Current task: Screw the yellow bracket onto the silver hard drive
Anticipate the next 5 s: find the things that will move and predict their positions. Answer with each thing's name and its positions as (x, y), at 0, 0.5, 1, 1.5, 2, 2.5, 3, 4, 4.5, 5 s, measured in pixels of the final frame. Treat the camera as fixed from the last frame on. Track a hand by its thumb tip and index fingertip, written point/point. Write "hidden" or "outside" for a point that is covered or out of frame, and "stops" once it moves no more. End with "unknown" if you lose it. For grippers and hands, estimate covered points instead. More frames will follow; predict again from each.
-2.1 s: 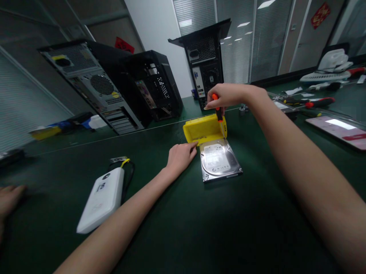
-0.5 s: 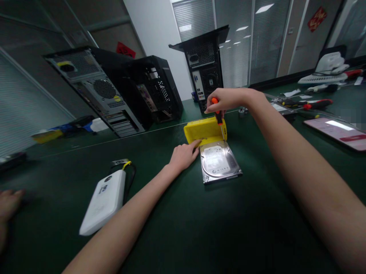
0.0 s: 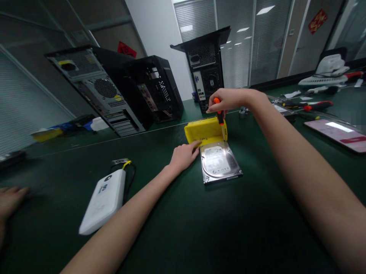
small metal screw: hidden hidden hidden hidden hidden hidden hidden (198, 175) (203, 158) (202, 157)
left hand: (199, 149)/(200, 141) (199, 148)/(199, 141) (198, 149)/(197, 144) (197, 148)/(196, 145) (198, 149)/(195, 148) (198, 148)/(193, 150) (196, 147)/(193, 152) (197, 175)/(202, 172) (200, 159)/(201, 159) (198, 158)/(202, 157)

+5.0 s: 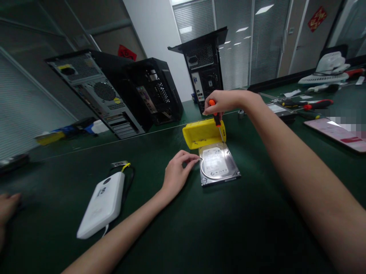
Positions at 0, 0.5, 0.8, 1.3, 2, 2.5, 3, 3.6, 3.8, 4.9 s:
orange and black screwdriver: (218, 123) (217, 124) (218, 123) (217, 122) (240, 151) (236, 157) (233, 154) (213, 133) (203, 140) (203, 133)
right hand: (205, 116)/(208, 116) (204, 116)/(207, 117) (205, 116)/(209, 117) (206, 114)/(209, 108) (242, 128)/(238, 133) (238, 131)/(236, 135) (240, 130)/(240, 134) (218, 109)/(218, 112) (209, 114)/(211, 115) (201, 114)/(208, 109)

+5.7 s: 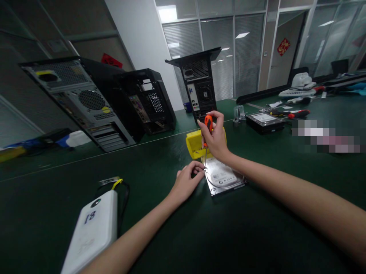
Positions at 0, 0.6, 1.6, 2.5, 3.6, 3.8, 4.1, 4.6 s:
orange and black screwdriver: (206, 141) (205, 141) (204, 141) (205, 143) (201, 145) stops
right hand: (201, 125)/(208, 118) (197, 126)/(205, 117) (196, 126)/(200, 117) (203, 119)/(199, 119) (194, 124)/(192, 121) (190, 128)/(191, 122) (190, 128)/(189, 123) (195, 124)/(189, 123)

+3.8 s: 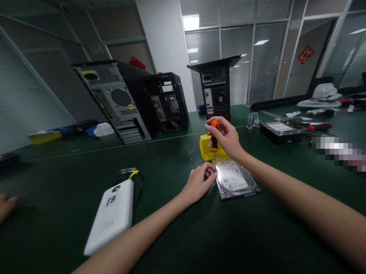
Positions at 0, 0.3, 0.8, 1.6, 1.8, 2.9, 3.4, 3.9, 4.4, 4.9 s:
right hand: (208, 129)/(208, 123) (208, 128)/(207, 124) (213, 125)/(207, 123) (208, 129)/(209, 125) (206, 130)/(212, 126) (218, 124)/(210, 123) (214, 127)/(210, 124) (220, 122)/(210, 122) (218, 123)/(212, 123) (216, 125)/(213, 125)

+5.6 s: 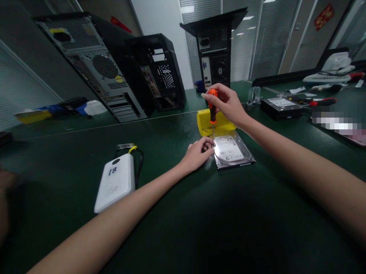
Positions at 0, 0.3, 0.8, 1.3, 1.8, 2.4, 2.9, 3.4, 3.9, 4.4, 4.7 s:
right hand: (206, 97)/(205, 97) (203, 99)/(200, 95) (208, 95)/(207, 96) (205, 99)/(203, 100) (210, 101)/(211, 97) (200, 103)/(214, 102) (197, 97)/(214, 106) (196, 89)/(213, 101) (194, 89)/(196, 102) (193, 93)/(197, 105) (193, 93)/(201, 107)

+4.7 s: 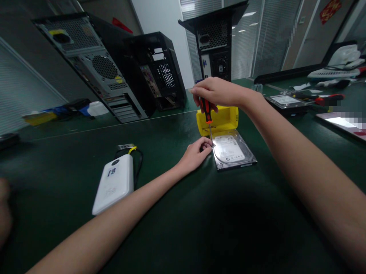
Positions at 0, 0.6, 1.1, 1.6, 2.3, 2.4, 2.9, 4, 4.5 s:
right hand: (191, 92)/(199, 107) (188, 95)/(202, 107) (198, 94)/(202, 107) (196, 97)/(200, 106) (195, 102)/(201, 104) (194, 103)/(200, 103) (191, 101)/(204, 106) (198, 93)/(195, 105) (197, 94)/(195, 105)

